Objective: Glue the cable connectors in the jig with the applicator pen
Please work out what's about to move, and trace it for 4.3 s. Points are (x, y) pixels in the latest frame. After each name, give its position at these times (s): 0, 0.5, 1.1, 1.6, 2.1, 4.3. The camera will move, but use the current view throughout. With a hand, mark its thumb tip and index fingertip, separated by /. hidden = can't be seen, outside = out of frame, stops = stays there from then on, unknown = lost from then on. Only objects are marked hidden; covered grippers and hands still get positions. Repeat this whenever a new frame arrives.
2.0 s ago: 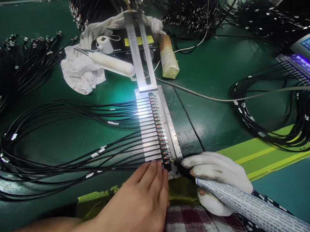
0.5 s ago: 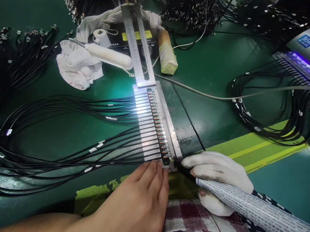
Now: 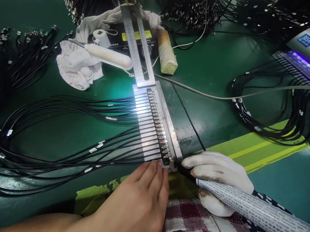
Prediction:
glue applicator pen: (237, 199) (234, 195) (236, 199) (232, 196) (297, 71) (181, 15)
yellowish taped pen sleeve: (167, 53) (167, 53) (167, 53) (167, 53) (167, 53) (188, 100)
left hand: (168, 196)/(170, 174) (168, 197)/(169, 175) (171, 199)/(171, 175) (165, 189)/(168, 173) (172, 117)/(169, 115) (147, 122)/(148, 100)
right hand: (202, 186)/(194, 179) (199, 182)/(192, 175) (200, 185)/(193, 178) (195, 191)/(190, 181) (304, 54)/(262, 60) (183, 53)/(174, 55)

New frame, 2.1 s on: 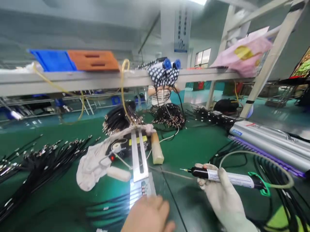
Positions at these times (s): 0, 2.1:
glue applicator pen: (225, 177) (159, 146)
yellowish taped pen sleeve: (156, 149) (181, 190)
left hand: (164, 221)/(163, 217) outside/(142, 202)
right hand: (221, 168)/(206, 167) (162, 166)/(160, 160)

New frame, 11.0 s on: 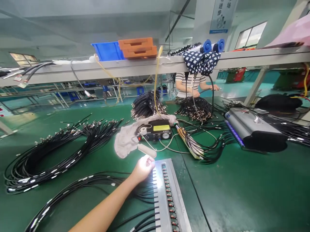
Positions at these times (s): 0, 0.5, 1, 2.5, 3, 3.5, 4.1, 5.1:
looped black cable bundle: (87, 193) (87, 193) (87, 193) hidden hidden (97, 203) (107, 220) (103, 182)
grooved metal jig: (169, 197) (174, 181) (172, 179) (172, 178) (171, 174) (180, 212) (180, 209) (179, 214)
left hand: (157, 161)/(156, 158) (162, 159)/(161, 159) (163, 159)/(162, 160) unknown

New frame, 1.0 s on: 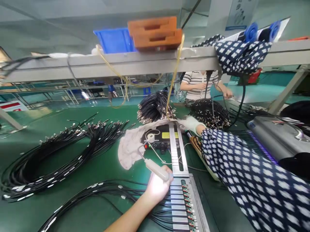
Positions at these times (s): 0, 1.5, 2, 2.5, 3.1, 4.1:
looped black cable bundle: (102, 193) hidden hidden outside outside (103, 203)
grooved metal jig: (186, 205) (188, 207) (186, 201) outside outside outside

